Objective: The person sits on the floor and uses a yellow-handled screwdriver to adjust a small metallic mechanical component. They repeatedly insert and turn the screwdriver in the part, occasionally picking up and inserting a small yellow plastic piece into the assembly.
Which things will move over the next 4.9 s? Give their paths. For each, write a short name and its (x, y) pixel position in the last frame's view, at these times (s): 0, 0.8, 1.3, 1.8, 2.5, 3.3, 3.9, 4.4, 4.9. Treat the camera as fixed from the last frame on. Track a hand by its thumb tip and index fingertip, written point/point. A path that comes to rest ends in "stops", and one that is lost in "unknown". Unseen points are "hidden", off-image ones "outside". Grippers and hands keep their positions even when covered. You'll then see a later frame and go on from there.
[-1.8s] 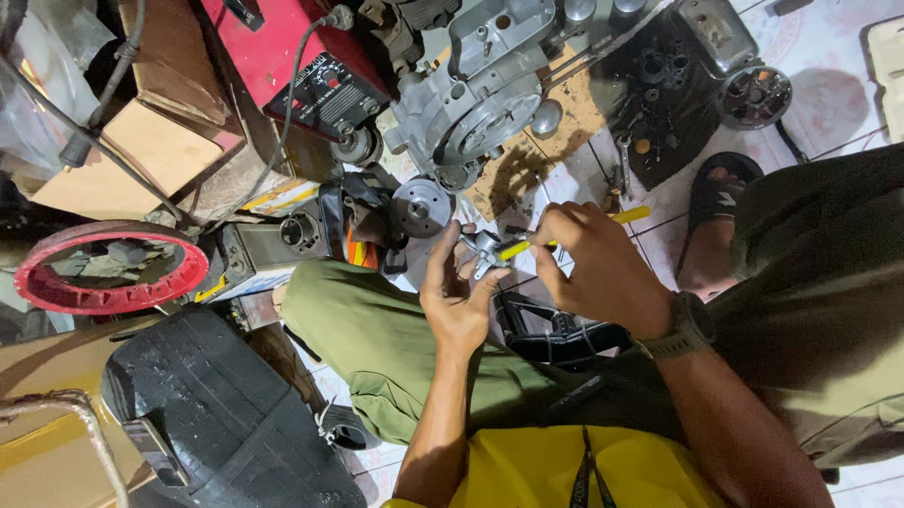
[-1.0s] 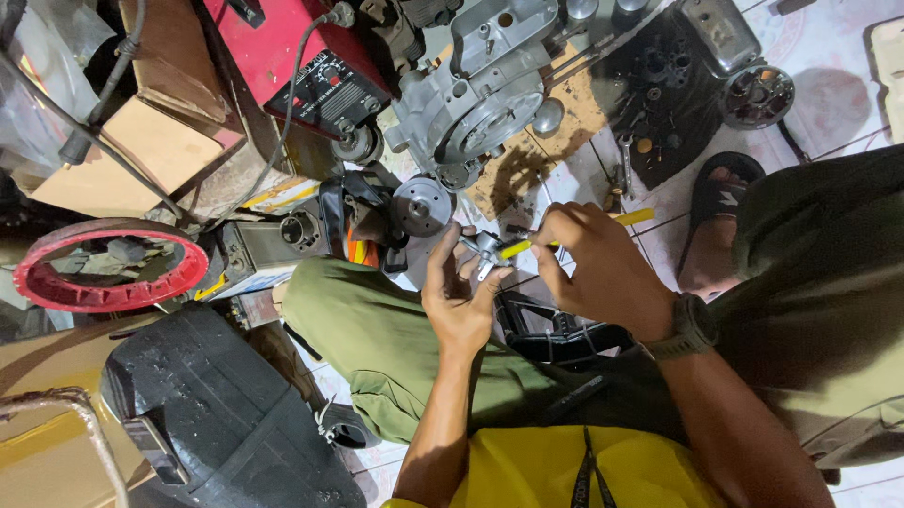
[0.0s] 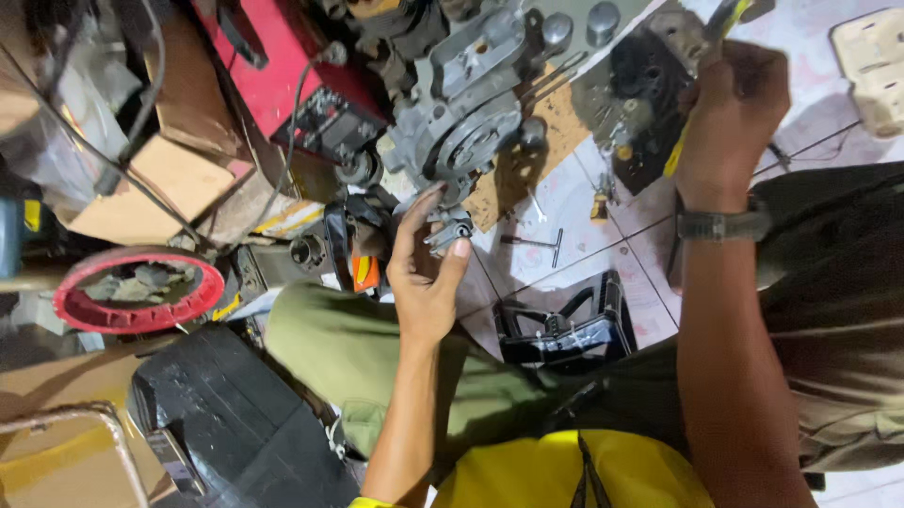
small metal carburetor body: (451, 229) (530, 167) (549, 161) (548, 180) (541, 174) (535, 176) (535, 175) (527, 181) (518, 181)
yellow-handled screwdriver: (702, 92) (625, 210) (631, 230) (640, 236) stops
left hand: (462, 239)/(438, 198) (546, 166)/(545, 164) (556, 162)/(558, 169) (550, 178)/(554, 176) (541, 170)/(543, 168) (537, 175)/(537, 174) (536, 175)/(538, 172) (530, 177)/(528, 185) (521, 178)/(523, 184)
right hand: (712, 65)/(721, 59) (623, 224)/(632, 216) (625, 225)/(632, 225) (641, 200)/(643, 195) (633, 176)/(638, 167) (625, 170)/(637, 158) (620, 172)/(619, 158) (615, 153)/(627, 137) (604, 149)/(616, 130)

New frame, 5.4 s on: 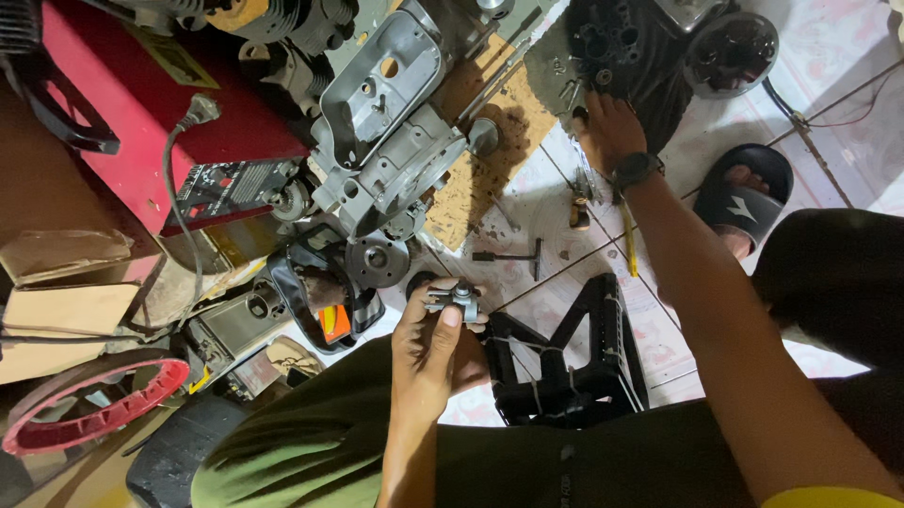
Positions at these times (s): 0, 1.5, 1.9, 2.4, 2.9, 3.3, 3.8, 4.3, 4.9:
small metal carburetor body: (455, 302) (433, 439) (416, 425) (413, 411) (416, 412) (422, 413) (440, 382) (432, 383) (425, 383)
small yellow plastic float: hidden hidden (479, 359) (476, 369) (476, 381) (476, 377) (473, 395) (463, 400) (448, 415)
left hand: (454, 310)/(464, 291) (482, 403)/(476, 401) (455, 396)/(449, 395) (451, 387)/(439, 383) (458, 386)/(444, 382) (465, 387)/(452, 385) (399, 379)/(445, 340) (435, 400)/(431, 361) (435, 397)/(441, 349)
right hand: (574, 121)/(584, 93) (503, 360)/(492, 346) (493, 361)/(475, 338) (491, 384)/(471, 351) (485, 407)/(469, 366) (487, 407)/(473, 361) (486, 417)/(464, 378) (474, 428)/(458, 383) (462, 439)/(433, 401)

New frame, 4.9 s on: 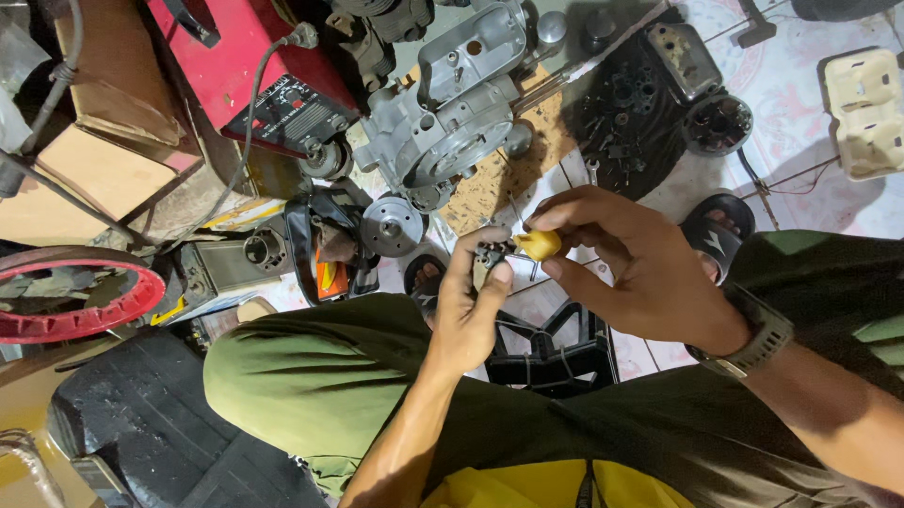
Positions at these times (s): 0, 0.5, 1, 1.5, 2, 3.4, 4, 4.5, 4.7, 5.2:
small metal carburetor body: (490, 260) (496, 255) (500, 263) (497, 260) (496, 259) (495, 261) (537, 232) (532, 227) (532, 227) (526, 231)
small yellow plastic float: (540, 244) (530, 246) (527, 247) (528, 243) (528, 246) (522, 258) (567, 229) (558, 227) stops
left hand: (502, 266)/(506, 238) (492, 267)/(489, 215) (501, 274)/(491, 217) (508, 278)/(499, 226) (511, 276)/(500, 226) (518, 270)/(505, 244) (564, 241)/(549, 213) (556, 240)/(540, 212) (553, 239)/(537, 213) (549, 240)/(529, 215)
right hand: (550, 260)/(534, 225) (536, 263)/(523, 226) (531, 262)/(519, 231) (535, 260)/(523, 227) (531, 261)/(523, 237) (576, 220)/(572, 213) (637, 180)/(632, 178) (604, 180)/(605, 179) (602, 172)/(606, 175) (605, 170)/(608, 169)

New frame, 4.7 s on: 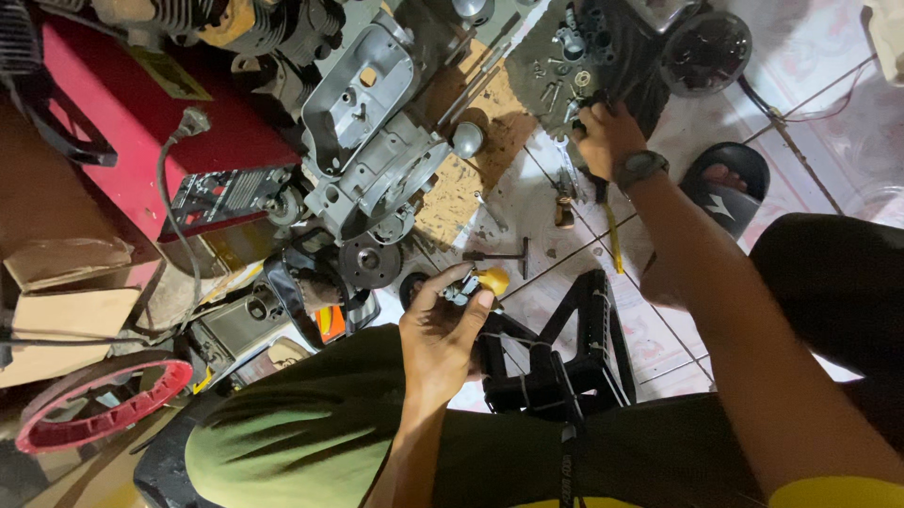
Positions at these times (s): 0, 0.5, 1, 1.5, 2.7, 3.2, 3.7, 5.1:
small metal carburetor body: (463, 288) (457, 294) (444, 301) (429, 332) (399, 409) (397, 426) (392, 449) (387, 465)
small yellow plastic float: (493, 281) (486, 286) (478, 289) (465, 319) (415, 401) (418, 404) (405, 428) (424, 469)
thin metal hinge pin: hidden hidden hidden hidden (408, 423) (418, 422) (410, 444) (405, 470)
left hand: (488, 297)/(467, 267) (483, 300)/(459, 272) (474, 307)/(450, 276) (460, 346)/(431, 312) (431, 398)/(387, 385) (425, 415)/(396, 413) (427, 445)/(393, 432) (402, 488)/(401, 427)
right hand: (577, 136)/(582, 139) (582, 129)/(586, 126) (590, 138)/(583, 117) (472, 217)/(462, 202) (408, 424)/(427, 398) (427, 419)/(425, 423) (403, 467)/(398, 460) (416, 506)/(403, 461)

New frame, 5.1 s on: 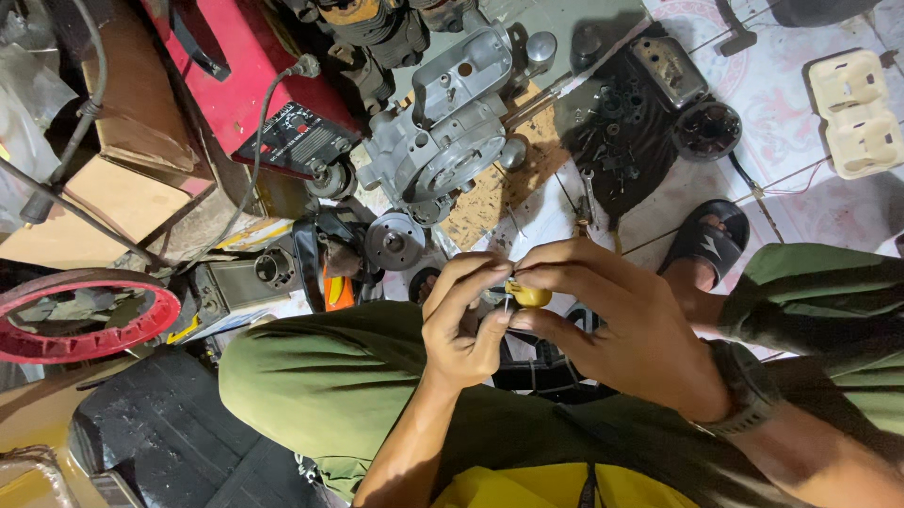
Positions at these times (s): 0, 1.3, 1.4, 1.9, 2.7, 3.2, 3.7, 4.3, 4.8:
small metal carburetor body: (492, 296) (492, 298) (492, 298) (492, 305) (496, 321) (492, 317) (491, 310) stops
small yellow plastic float: (531, 294) (535, 299) (535, 300) (538, 306) (531, 315) stops
thin metal hinge pin: (507, 302) (509, 310) (509, 312) (512, 316) (512, 329) (508, 321) (506, 313) stops
left hand: (506, 312)/(507, 270) (501, 322)/(509, 277) (499, 322)/(509, 276) (505, 330)/(513, 285) (512, 340)/(502, 303) (504, 334)/(501, 297) (502, 325)/(501, 294) stops
right hand: (523, 319)/(519, 278) (525, 319)/(526, 288) (525, 321)/(526, 289) (531, 330)/(526, 300) (532, 336)/(523, 310) (528, 335)/(526, 308) (529, 334)/(530, 302) (531, 336)/(524, 299) (531, 339)/(523, 299)

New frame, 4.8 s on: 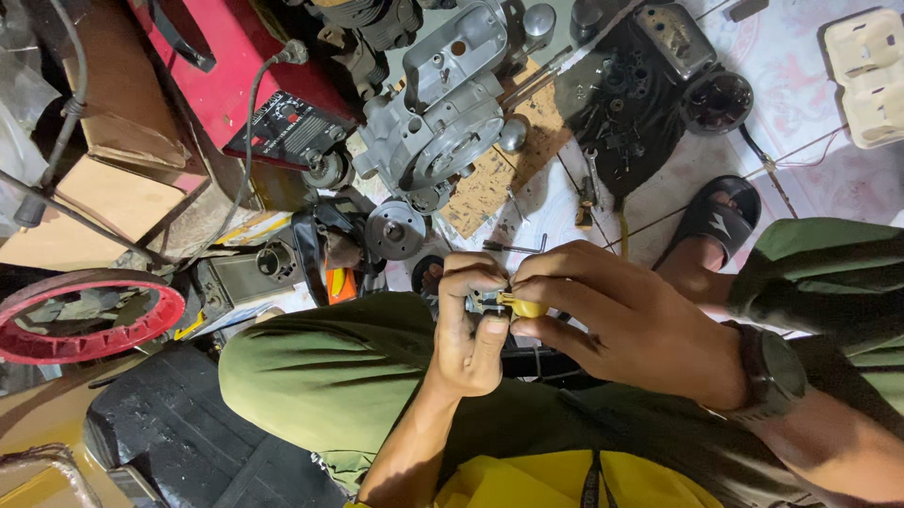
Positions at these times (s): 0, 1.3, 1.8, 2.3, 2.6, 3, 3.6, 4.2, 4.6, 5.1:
small metal carburetor body: (486, 302) (483, 278) (494, 268) (504, 251) (509, 246) (507, 244) (508, 233) (504, 220) (511, 212) (503, 205)
small yellow plastic float: (527, 305) (519, 277) (523, 271) (533, 269) (535, 269) (533, 267) (530, 257) (520, 241) (526, 223) hidden
left hand: (493, 318)/(497, 287) (484, 286)/(490, 264) (497, 290)/(496, 265) (495, 288)/(503, 273) (495, 282)/(511, 270) (497, 280)/(508, 263) (498, 247)/(502, 219) (496, 238)/(490, 209) (508, 230)/(500, 198) (505, 217)/(496, 199)
right hand: (529, 333)/(520, 291) (529, 309)/(508, 240) (526, 295)/(510, 254) (548, 284)/(524, 246) (548, 289)/(527, 251) (544, 282)/(523, 248) (532, 266)/(532, 238) (563, 215)/(560, 201) (620, 137)/(612, 136) (610, 122)/(598, 105)

